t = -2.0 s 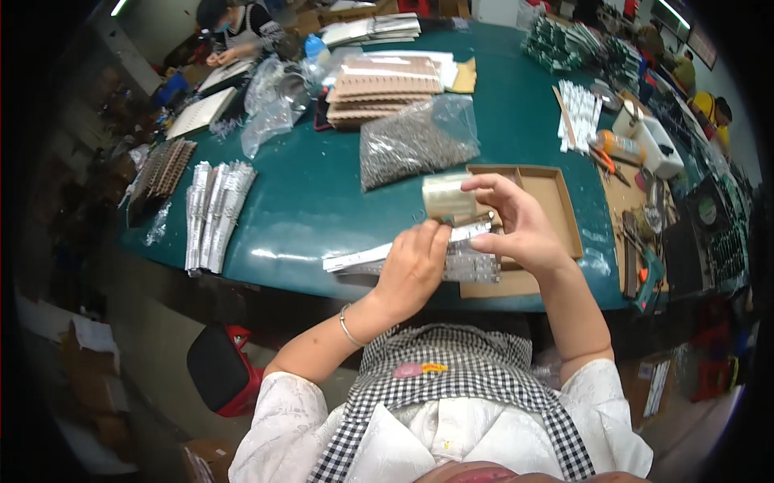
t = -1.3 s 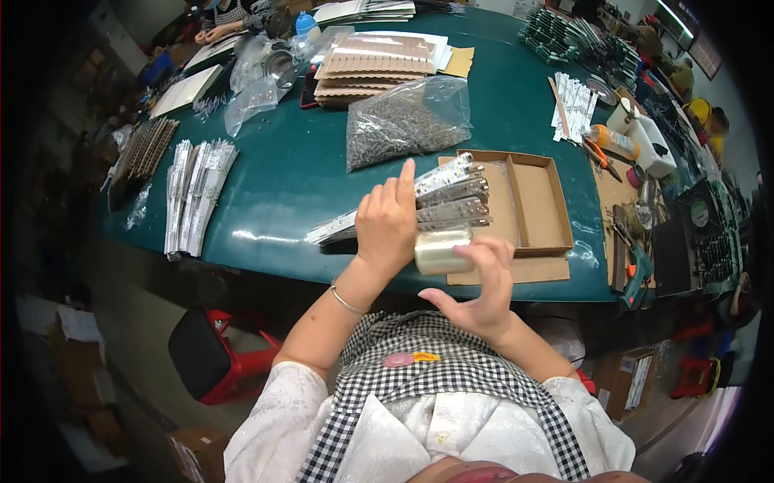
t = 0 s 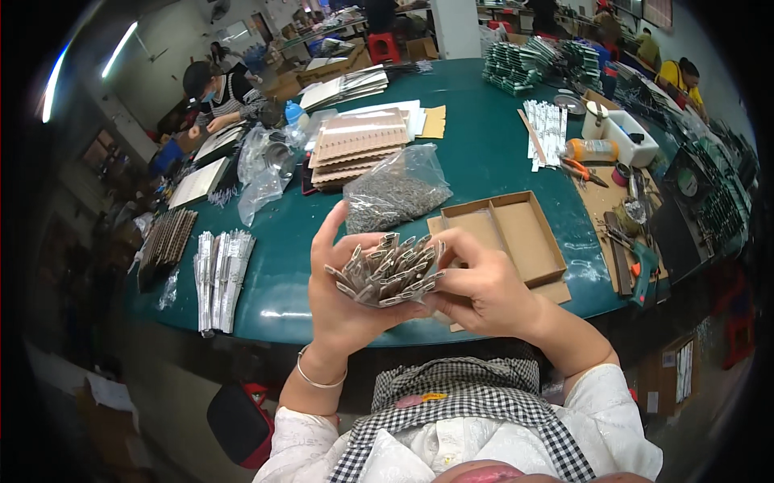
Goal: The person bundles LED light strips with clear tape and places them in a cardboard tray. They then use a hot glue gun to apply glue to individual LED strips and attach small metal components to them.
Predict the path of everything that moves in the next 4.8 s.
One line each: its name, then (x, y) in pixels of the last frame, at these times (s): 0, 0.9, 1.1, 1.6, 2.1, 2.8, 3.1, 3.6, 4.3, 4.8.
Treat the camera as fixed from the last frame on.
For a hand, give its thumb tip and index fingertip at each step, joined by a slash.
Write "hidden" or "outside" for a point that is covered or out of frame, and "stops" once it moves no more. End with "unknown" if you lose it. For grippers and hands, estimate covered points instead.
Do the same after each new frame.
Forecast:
bundle of LED strips: (387, 273) (371, 258) (371, 253) (349, 293) (354, 294) (374, 278) (363, 250) (384, 252) (209, 252) (221, 263)
roll of clear tape: hidden hidden hidden (505, 179) (536, 192) (560, 204) stops
left hand: (429, 315)/(344, 207) (374, 281)/(375, 278) (375, 276)/(371, 271) (350, 286)/(348, 284) (333, 285)/(333, 266) (372, 262)/(394, 238) (307, 298)/(257, 236) (384, 354)/(391, 320) (221, 294)/(201, 284) (233, 296)/(210, 289)
right hand: (430, 301)/(435, 289) (410, 269)/(422, 271) (403, 249)/(416, 255) (507, 144)/(515, 155) (545, 187)/(555, 183) (351, 321)/(344, 251) (367, 264)/(365, 227) (427, 207)/(396, 217) (491, 236)/(480, 239) unknown

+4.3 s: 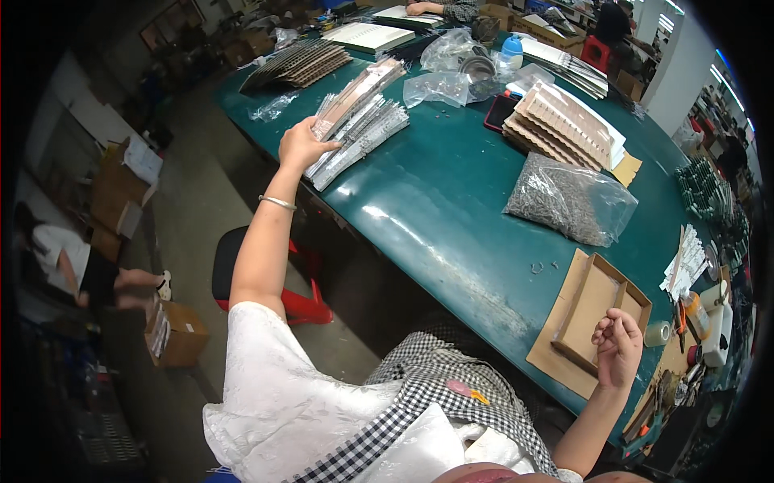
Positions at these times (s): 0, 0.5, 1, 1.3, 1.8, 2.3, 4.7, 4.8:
bundle of LED strips: (354, 100) (356, 119) (350, 122) stops
left hand: (337, 147)/(321, 124) (344, 157)/(325, 135) (397, 174)/(391, 138) (538, 313)/(567, 294) (561, 338)/(578, 318) (559, 342)/(574, 321) (571, 291)/(573, 281) (572, 285)/(576, 277)

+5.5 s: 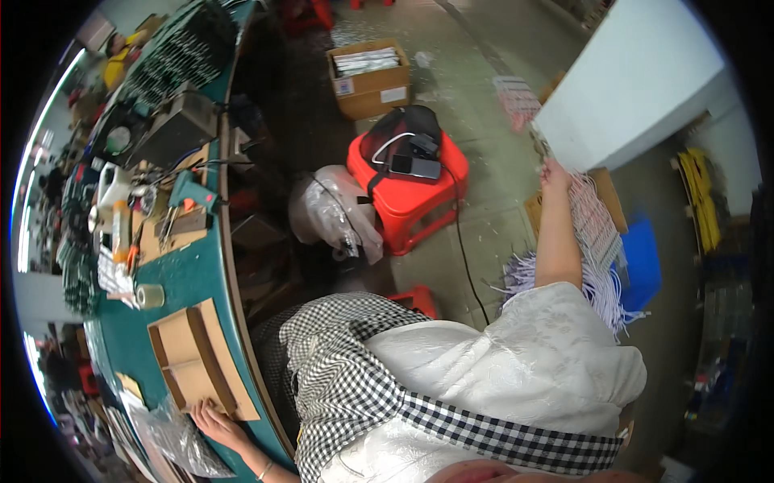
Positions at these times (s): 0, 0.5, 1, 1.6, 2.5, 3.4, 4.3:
bunch of loose white LED strips: (115, 275) (115, 275) (115, 275) (115, 275) (120, 286) (131, 310) (131, 337)
left hand: (208, 409)/(206, 402) (216, 404)/(208, 397) (220, 402)/(208, 398) (196, 409)/(181, 406) (129, 294)/(126, 312) (131, 302)/(125, 324) (137, 330)/(126, 340)
right hand: (548, 157)/(546, 153) (280, 204)/(267, 196) outside (128, 323)/(122, 318) (107, 278)/(106, 269) (117, 312)/(123, 298) (114, 345)/(119, 341)

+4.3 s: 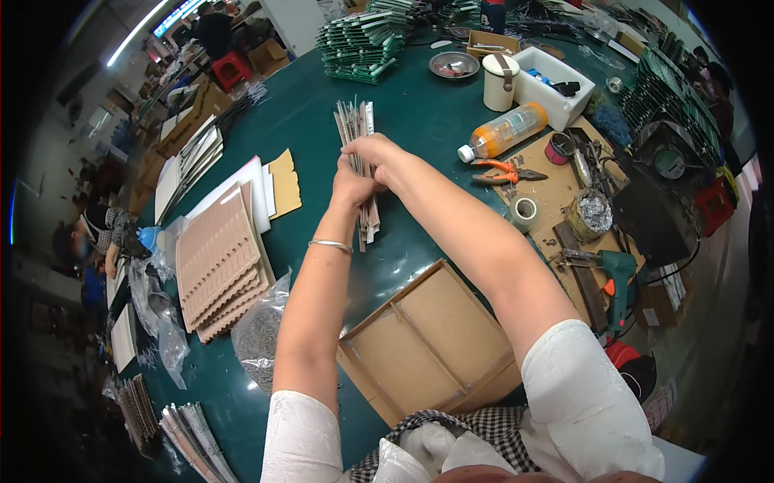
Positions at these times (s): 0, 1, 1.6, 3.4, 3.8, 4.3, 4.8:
bunch of loose white LED strips: (360, 169) (281, 188) (531, 324) (514, 294) stops
plastic bag of small metal components: (259, 334) (259, 334) (259, 334) (259, 334) (259, 334) (259, 334) (267, 354)
left hand: (381, 183)/(348, 157) (304, 265)/(279, 178) (457, 319)/(523, 285) unknown
right hand: (339, 149)/(343, 149) (423, 92)/(423, 94) (641, 282)/(636, 275) (412, 416)/(403, 412) (371, 362)/(364, 356) (273, 380)/(266, 377) (283, 356)/(267, 346)

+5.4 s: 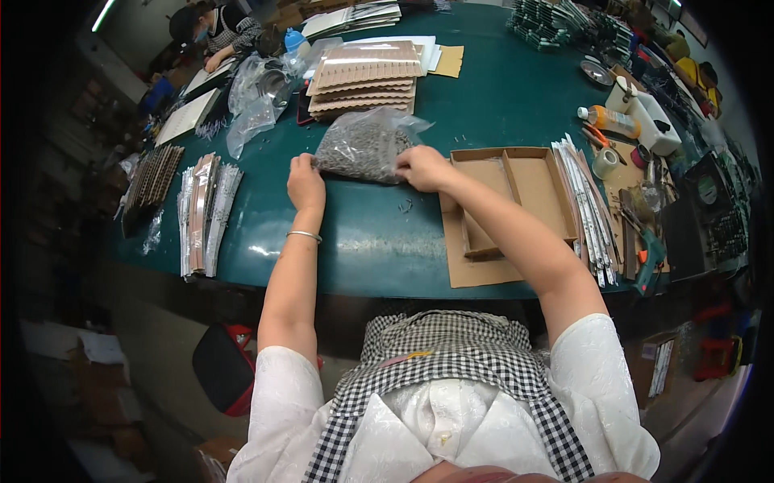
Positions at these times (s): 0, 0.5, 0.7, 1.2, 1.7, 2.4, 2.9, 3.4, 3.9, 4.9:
plastic bag of small metal components: (365, 146) (345, 141) stops
white LED strip: hidden hidden hidden hidden hidden hidden (609, 194) (509, 226) (505, 232) (505, 232)
green soldering gun: (651, 255) (651, 255) (651, 255) (651, 255) (651, 255) (651, 255) (651, 255) (651, 255) (652, 253) (617, 248)
left hand: (320, 169)/(314, 157) (349, 176)/(328, 146) (337, 171)/(314, 146) (341, 178)/(320, 151) (407, 210)/(393, 173) (432, 213)/(433, 207) (426, 216)/(423, 210) (429, 214)/(429, 208) (450, 213)/(451, 209) (491, 225)/(494, 220)
right hand: (401, 170)/(398, 167) (367, 168)/(361, 161) (347, 164)/(339, 152) (377, 160)/(371, 158) (421, 171)/(406, 168) (614, 225)/(616, 221) (623, 204)/(623, 199) (518, 236)/(520, 227) (652, 263)/(659, 266) (590, 278)/(593, 249)

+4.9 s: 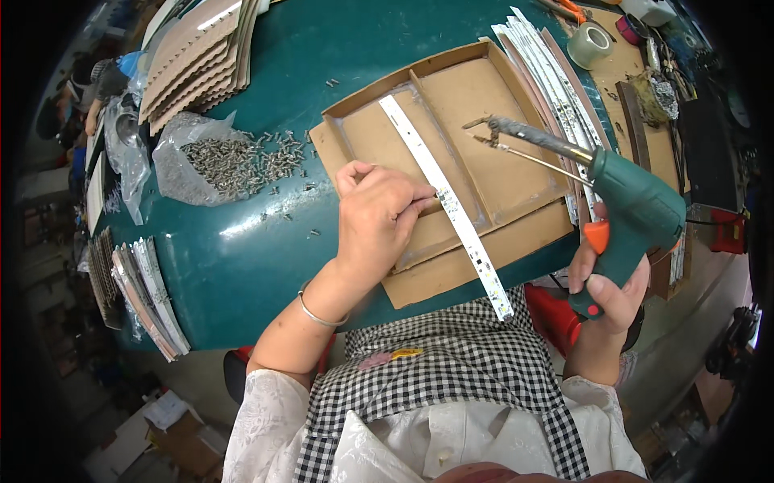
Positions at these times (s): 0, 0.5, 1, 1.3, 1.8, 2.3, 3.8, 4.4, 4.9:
white LED strip: (449, 202) (449, 202) (449, 202) (449, 202) (449, 202) (450, 202) (271, 273) (228, 287) (226, 284)
white LED strip: hidden hidden hidden hidden hidden hidden hidden (517, 141) (456, 205)
green soldering gun: (635, 208) (618, 216) (599, 246) (596, 247) (596, 249) (612, 240) (658, 131) (679, 216) (587, 264)
right hand: (594, 280)/(596, 206) (574, 289)/(584, 217) (556, 306)/(568, 250) (553, 303)/(566, 246) (552, 304)/(562, 257) (568, 304)/(578, 236) (630, 156)/(645, 134) (607, 249)/(642, 206) (552, 284)/(560, 240)

